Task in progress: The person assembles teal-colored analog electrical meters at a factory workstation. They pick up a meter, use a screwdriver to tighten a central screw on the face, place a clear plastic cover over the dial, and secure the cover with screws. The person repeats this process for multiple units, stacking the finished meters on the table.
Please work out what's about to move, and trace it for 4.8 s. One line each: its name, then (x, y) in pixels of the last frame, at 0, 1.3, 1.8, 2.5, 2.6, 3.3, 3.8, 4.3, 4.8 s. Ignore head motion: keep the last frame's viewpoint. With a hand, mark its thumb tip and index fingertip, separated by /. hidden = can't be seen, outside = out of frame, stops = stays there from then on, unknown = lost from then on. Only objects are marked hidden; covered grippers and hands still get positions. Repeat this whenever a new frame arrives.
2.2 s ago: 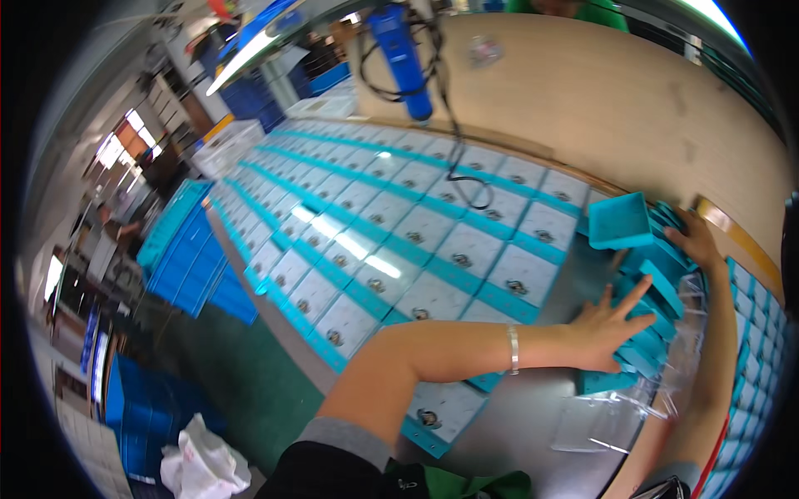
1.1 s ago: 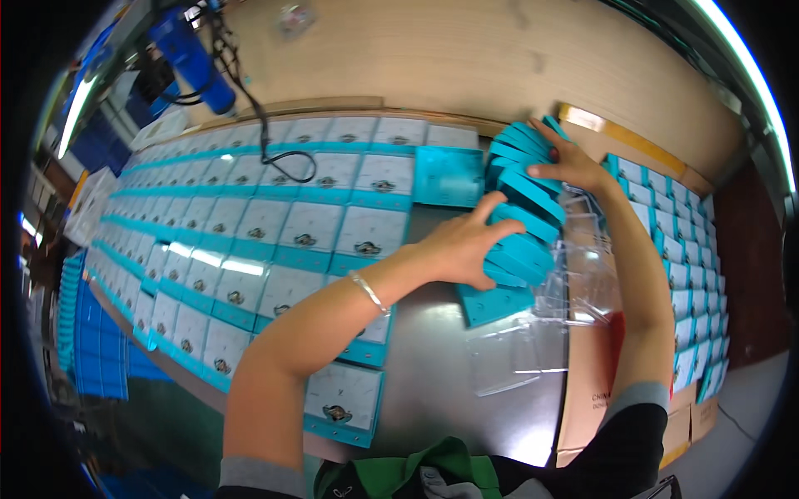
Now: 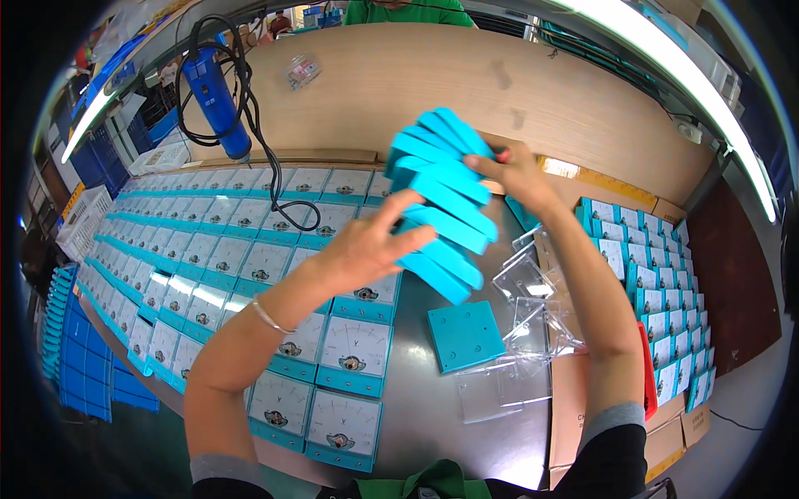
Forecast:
stack of teal housings: (441, 203) (324, 240) (318, 233) stops
teal voltmeter with white dial: hidden (612, 264) (612, 264) (606, 252) (608, 253) (527, 445) (481, 452) (473, 452) (476, 457)
red-handled screwdriver: (502, 156) hidden hidden hidden hidden hidden (621, 409) (529, 466) (530, 456)
clear plastic cover: (496, 392) hidden (511, 407) (512, 396) stops
left hand: (400, 262)/(428, 232) (327, 310)/(328, 273) (321, 329)/(331, 312) (404, 385)/(419, 368) (400, 397)/(416, 382) (501, 445)/(518, 434) (470, 459)/(477, 435) (466, 457)/(472, 439) (468, 463)/(474, 445)
right hand: (468, 165)/(465, 143) (355, 357)/(355, 344) (501, 384)/(498, 351) (588, 265)/(593, 262) (593, 262)/(596, 262) (583, 429)/(599, 413) (603, 415)/(609, 394) (544, 459)/(535, 442) (520, 459)/(535, 437)

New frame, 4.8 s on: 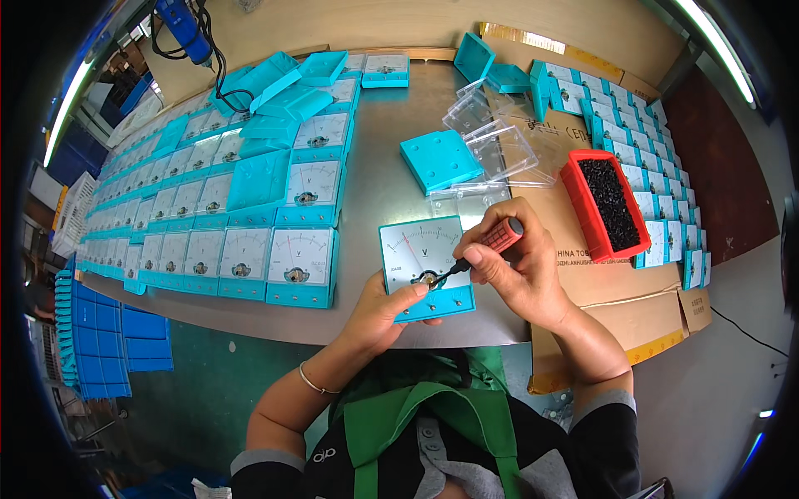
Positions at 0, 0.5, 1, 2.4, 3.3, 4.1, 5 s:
teal voltmeter with white dial: (427, 268) (439, 299) (446, 317) (399, 261) (398, 258) (423, 256) (422, 257)
red-handled screwdriver: (481, 251) (524, 200) (492, 225) (491, 287) hidden (502, 284) (490, 295)
clear plastic cover: (463, 215) (465, 219) (459, 253) (463, 281) stops
left hand: (424, 285)/(433, 271) (413, 312)/(425, 294) (423, 342)/(438, 315) (403, 278)/(408, 259) (395, 273)/(401, 258) (426, 270)/(429, 251) (427, 271)/(430, 253)
right hand: (467, 252)/(482, 228) (514, 208)/(510, 199) (482, 236)/(472, 223) (488, 294)/(483, 286) (466, 308)/(460, 284) (490, 275)/(492, 268) (472, 304)/(474, 300)

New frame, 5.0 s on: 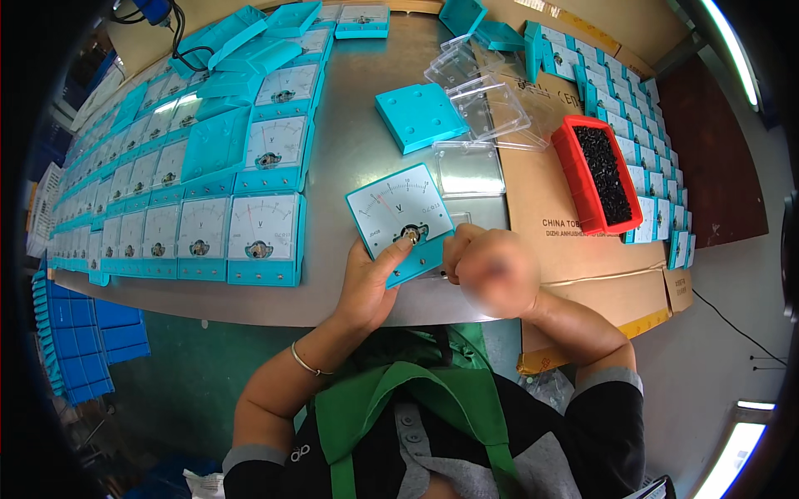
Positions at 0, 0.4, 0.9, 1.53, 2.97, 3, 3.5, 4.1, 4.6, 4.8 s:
teal back housing: (421, 117) (421, 117) (421, 117) (421, 117) (421, 117) (421, 117) (421, 117) (384, 90) (435, 226) (433, 232)
teal voltmeter with white dial: (401, 223) (392, 233) (365, 253) (413, 264) (422, 277) (422, 277) (385, 250) (362, 262) (384, 259) (386, 258)
red-handled screwdriver: (481, 268) (482, 250) (481, 250) (480, 250) hidden hidden hidden hidden hidden hidden
clear plastic cover: (447, 252) (447, 252) (469, 225) (415, 241) (421, 253) (421, 252) (374, 242) (361, 248) stops
left hand: (406, 238)/(408, 218) (385, 244)/(386, 222) (378, 272)/(378, 241) (356, 239)/(405, 240) (406, 285)/(422, 253) (406, 286)/(423, 255) (410, 271)/(348, 185) (378, 252)/(374, 184) (395, 254)/(370, 180) (391, 256)/(367, 182)
right hand: (460, 278)/(463, 275) (458, 257)/(465, 255) (490, 267)/(484, 212) (452, 291)/(436, 234) (429, 295)/(421, 288) (429, 297)/(421, 290) (416, 288)/(435, 266) (408, 129)/(387, 62) (468, 206)/(421, 202) (460, 222)/(421, 198)

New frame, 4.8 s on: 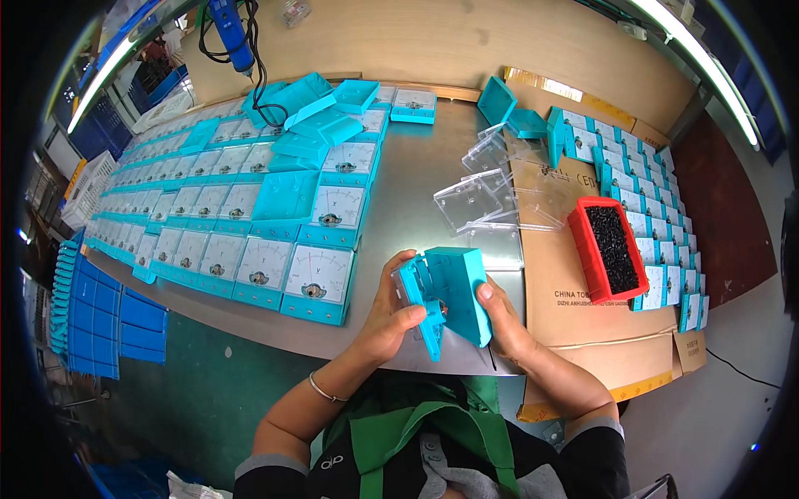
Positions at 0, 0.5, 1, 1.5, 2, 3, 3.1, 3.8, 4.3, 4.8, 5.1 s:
teal back housing: (459, 294) (435, 302) (423, 264) (472, 285) (408, 153) (405, 133) stops
teal voltmeter with white dial: (422, 307) (422, 311) (412, 275) (470, 280) (407, 149) (405, 129) stops
red-handled screwdriver: hidden hidden hidden hidden hidden hidden hidden (489, 266) (486, 259) (507, 194) (508, 219)
clear plastic cover: (406, 297) (410, 304) (403, 288) (474, 272) (407, 143) (406, 123) stops
teal voltmeter with white dial: (582, 145) (582, 145) (582, 145) (582, 145) (582, 145) (492, 159) (459, 211) (437, 289) (435, 296) (444, 323) (447, 346)
teal back housing: (556, 137) (556, 137) (556, 137) (556, 137) (556, 137) (513, 204) (484, 251) (484, 251) (484, 251) (484, 251) (507, 250)
clear plastic cover: (467, 205) (467, 205) (467, 205) (467, 205) (467, 205) (467, 205) (467, 205) (467, 205) (467, 205) (448, 196) (452, 209)
left hand: (424, 310)/(411, 252) (434, 353)/(411, 266) (440, 320)/(394, 245) (433, 309)/(465, 286) (400, 173)/(416, 148) (453, 195)/(487, 210) (442, 207)/(473, 216) (429, 303)/(439, 288) (433, 323)/(432, 297) (434, 349)/(436, 329) (432, 371)/(440, 345)
right hand: (481, 288)/(452, 269) (450, 351)/(438, 280) (447, 325)/(451, 265) (512, 265)/(497, 279) (573, 169)/(576, 170) (534, 206)/(537, 189) (497, 255)/(493, 232) (501, 246)/(492, 237) (503, 223)/(493, 225) (458, 214)/(457, 212) (486, 230)/(483, 217)

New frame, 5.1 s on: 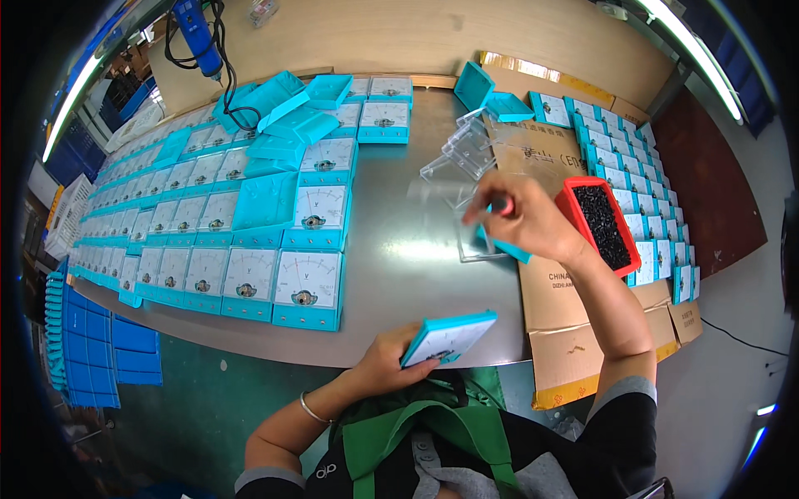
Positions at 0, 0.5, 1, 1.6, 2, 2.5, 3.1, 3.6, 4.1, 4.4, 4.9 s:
red-handled screwdriver: (501, 206) hidden hidden (589, 253) (477, 325) (492, 318) (509, 304) (501, 311) (503, 309) (501, 310) (497, 315)
teal voltmeter with white dial: (447, 339) (484, 362) (485, 370) (464, 373) (465, 371) (466, 372) (465, 372) (464, 372) (463, 377) (453, 378) (412, 325)
teal back housing: (506, 240) (513, 222) stops
clear plastic cover: (443, 200) (459, 303) (459, 303) (459, 303) (459, 303) (459, 303) (459, 303) (459, 303) (459, 303) (459, 303) (479, 308)
left hand: (435, 366)/(440, 339) (465, 385)/(479, 349) (466, 390)/(485, 358) (447, 391)/(468, 362) stops
right hand: (479, 219)/(475, 205) (601, 219)/(602, 218) (603, 230)/(602, 227) (569, 253)/(571, 243) (476, 329)/(475, 322) (476, 326)/(472, 309) (495, 295)/(492, 277) (483, 319)/(481, 318) (490, 310)/(495, 303) (482, 307)/(490, 303) (492, 338)/(478, 298)

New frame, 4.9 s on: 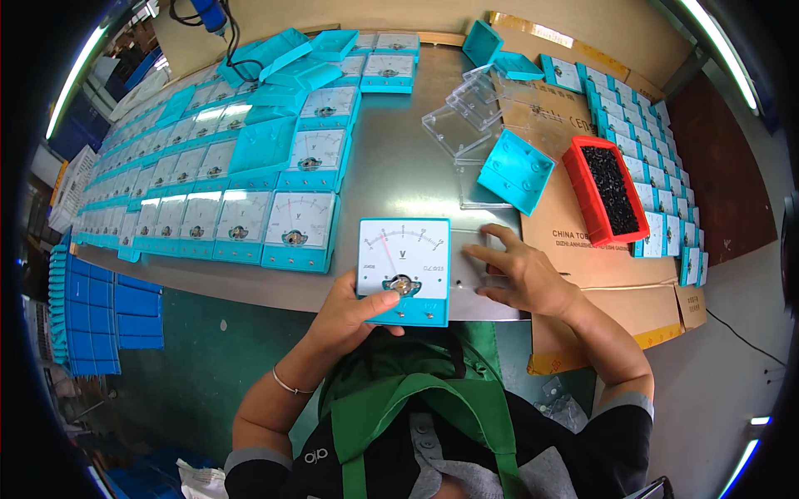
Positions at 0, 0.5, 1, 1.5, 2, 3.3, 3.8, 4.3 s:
red-handled screwdriver: (494, 268) (489, 258) (477, 272) hidden hidden (444, 100) (422, 50) (427, 46)
teal voltmeter with white dial: (403, 272) (423, 263) (426, 266) (445, 267) (449, 278) (411, 242) (406, 252) (403, 250)
clear plastic cover: (476, 259) (427, 244) (427, 252) (447, 255) (452, 265) (393, 239) hidden hidden
clear plastic cover: (474, 102) (474, 102) (474, 102) (474, 102) (474, 102) (451, 127) (400, 51) (402, 51)
left hand: (396, 296)/(401, 274) (373, 243)/(419, 248) (408, 269)/(427, 260) (429, 288)/(444, 267) (426, 295)/(448, 275) (406, 247)/(396, 195) (389, 251)/(396, 211) (388, 252)/(394, 213)
right hand: (489, 293)/(475, 248) (466, 293)/(454, 241) (463, 295)/(450, 250) (450, 295)/(442, 288) (451, 303)/(439, 270) (430, 112)/(428, 102) (423, 55)/(411, 40) (415, 50)/(413, 41)

